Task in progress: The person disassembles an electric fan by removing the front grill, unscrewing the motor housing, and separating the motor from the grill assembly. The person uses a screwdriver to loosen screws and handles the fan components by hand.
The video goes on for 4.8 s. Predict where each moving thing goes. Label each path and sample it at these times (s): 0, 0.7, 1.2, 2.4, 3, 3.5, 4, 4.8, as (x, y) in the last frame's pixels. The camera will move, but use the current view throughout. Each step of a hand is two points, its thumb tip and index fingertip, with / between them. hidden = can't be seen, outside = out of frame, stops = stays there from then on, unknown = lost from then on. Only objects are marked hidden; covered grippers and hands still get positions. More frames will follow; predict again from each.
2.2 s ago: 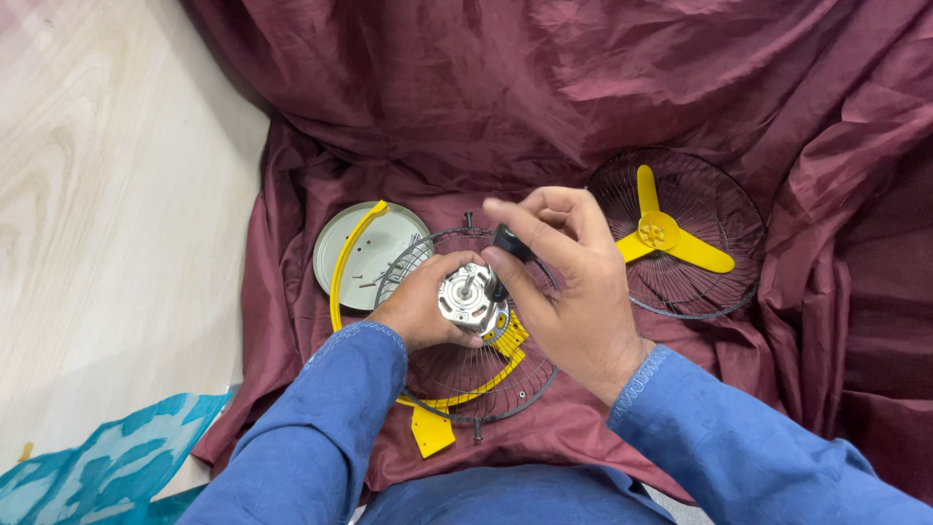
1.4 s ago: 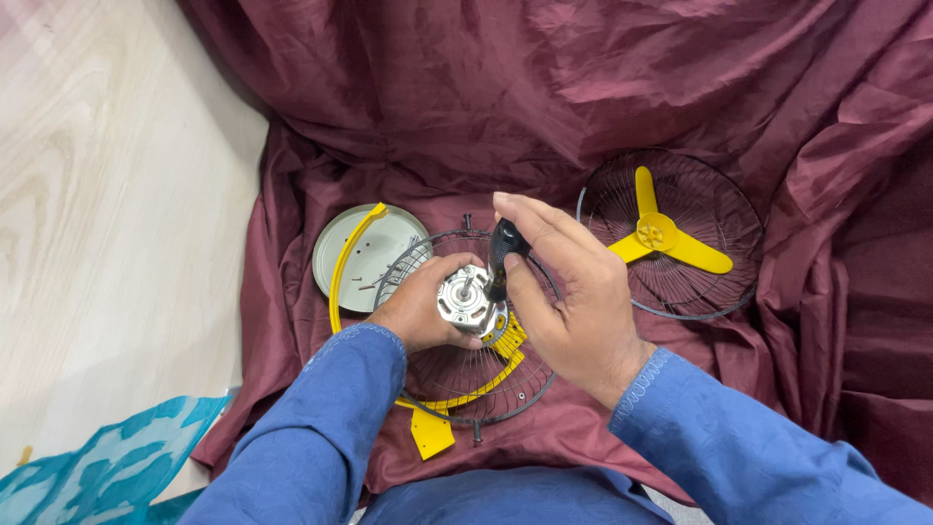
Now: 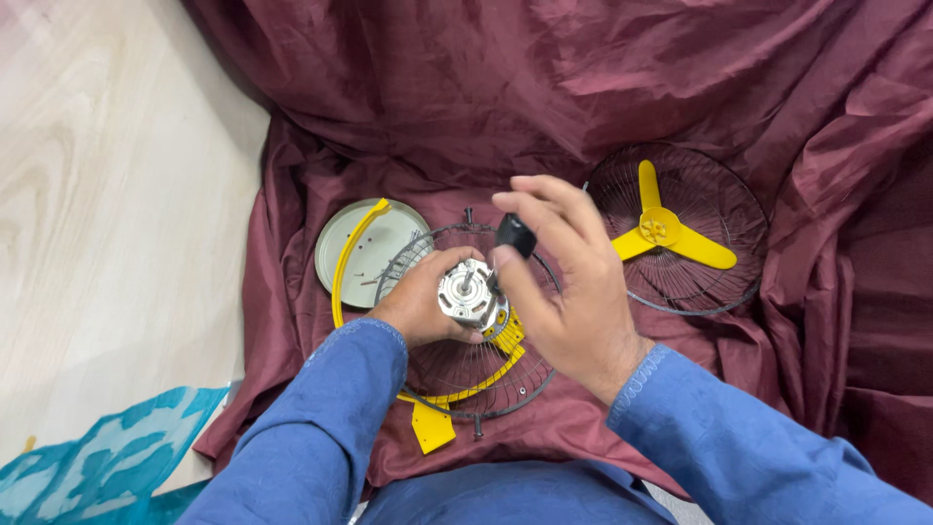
right hand: (511, 256)/(508, 204) (496, 253)/(508, 198) (492, 261)/(539, 176) (505, 260)/(533, 184) (499, 270)/(505, 204) (494, 250)/(494, 194) (515, 253)/(510, 196) (486, 254)/(495, 198)

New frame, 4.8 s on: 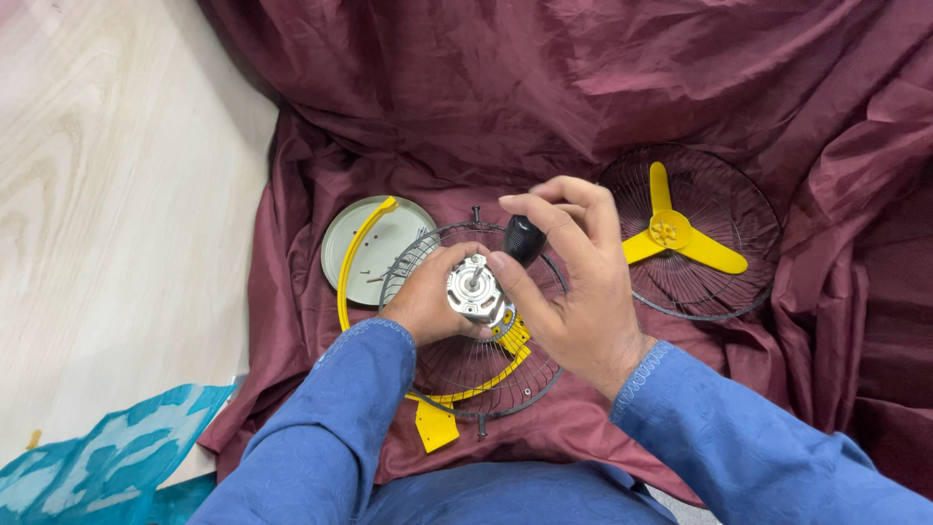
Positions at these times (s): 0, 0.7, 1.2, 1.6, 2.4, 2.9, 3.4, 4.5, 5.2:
black-handled screwdriver: (519, 254) (517, 247) (517, 252) (518, 252) (511, 251) (520, 254) (510, 256) (513, 250) (552, 228)
right hand: (497, 257)/(508, 200) (519, 249)/(516, 193) (496, 246)/(500, 194) (499, 252)/(515, 204) (509, 256)/(511, 204) (501, 262)/(515, 211) (515, 263)/(508, 208) (524, 237)/(525, 188) (550, 187)/(592, 137)

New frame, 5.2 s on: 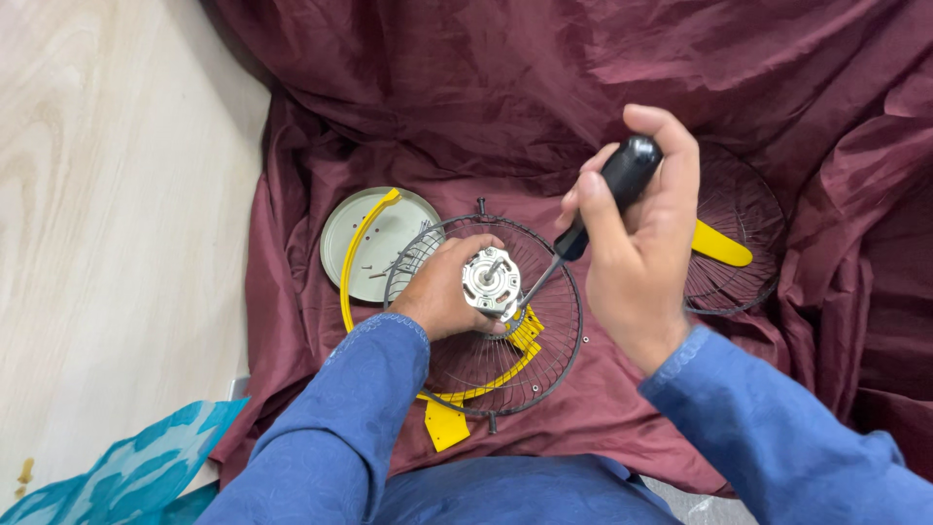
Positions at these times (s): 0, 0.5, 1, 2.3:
black-handled screwdriver: (586, 226) (597, 279) (568, 308) (511, 248)
silver fan motor: (491, 281) (476, 251) (463, 230) (461, 241)
left hand: (498, 336)/(501, 246) (504, 291)/(482, 228) (502, 263)/(457, 195) (490, 286)/(458, 223)
right hand: (586, 183)/(632, 130) (531, 212)/(545, 222) (507, 243)/(522, 256) (497, 272)/(514, 261)

